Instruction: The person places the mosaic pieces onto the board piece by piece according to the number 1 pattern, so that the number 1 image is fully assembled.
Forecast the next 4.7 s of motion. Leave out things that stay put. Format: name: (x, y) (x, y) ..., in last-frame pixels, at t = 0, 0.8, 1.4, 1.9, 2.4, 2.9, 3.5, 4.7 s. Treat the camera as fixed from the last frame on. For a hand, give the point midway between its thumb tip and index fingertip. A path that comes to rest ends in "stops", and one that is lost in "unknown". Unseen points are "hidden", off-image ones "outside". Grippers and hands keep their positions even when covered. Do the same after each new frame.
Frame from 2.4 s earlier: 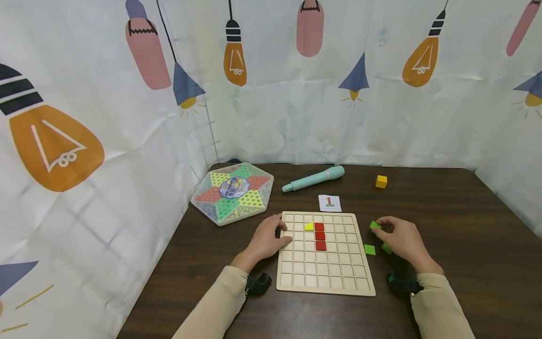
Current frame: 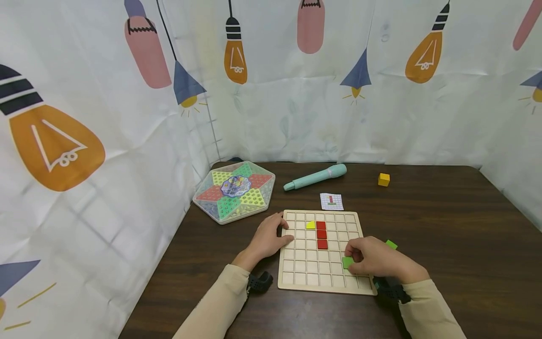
green square mosaic tile: (348, 262) (346, 258) (337, 249) (321, 247) (312, 252) stops
right hand: (341, 267) (339, 264) (329, 255) (313, 254) (304, 258) (302, 259) (302, 258) (365, 240)

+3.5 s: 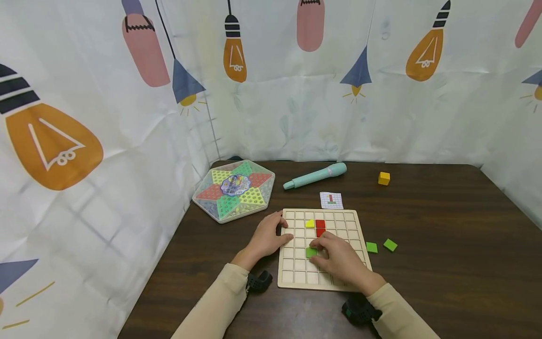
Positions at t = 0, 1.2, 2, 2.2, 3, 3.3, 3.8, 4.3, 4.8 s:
green square mosaic tile: (372, 248) (372, 248) (371, 244) (371, 241) (360, 233) (347, 240) (333, 249) (324, 253) (322, 252)
right hand: (302, 258) (364, 239) (365, 249) (365, 247) (355, 237) (340, 245) (324, 254) (316, 259) (315, 258)

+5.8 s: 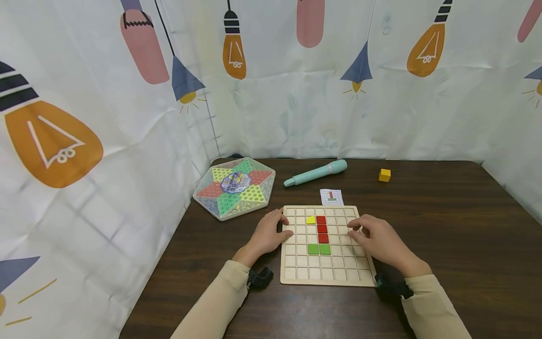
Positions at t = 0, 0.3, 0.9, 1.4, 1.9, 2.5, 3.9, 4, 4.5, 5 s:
green square mosaic tile: (389, 243) (389, 243) (389, 243) (387, 241) (377, 233) (354, 237) (334, 251) stops
right hand: (342, 234) (366, 224) (390, 239) (383, 246) (373, 238) (350, 241) (330, 256) (330, 256) (329, 254) (330, 248)

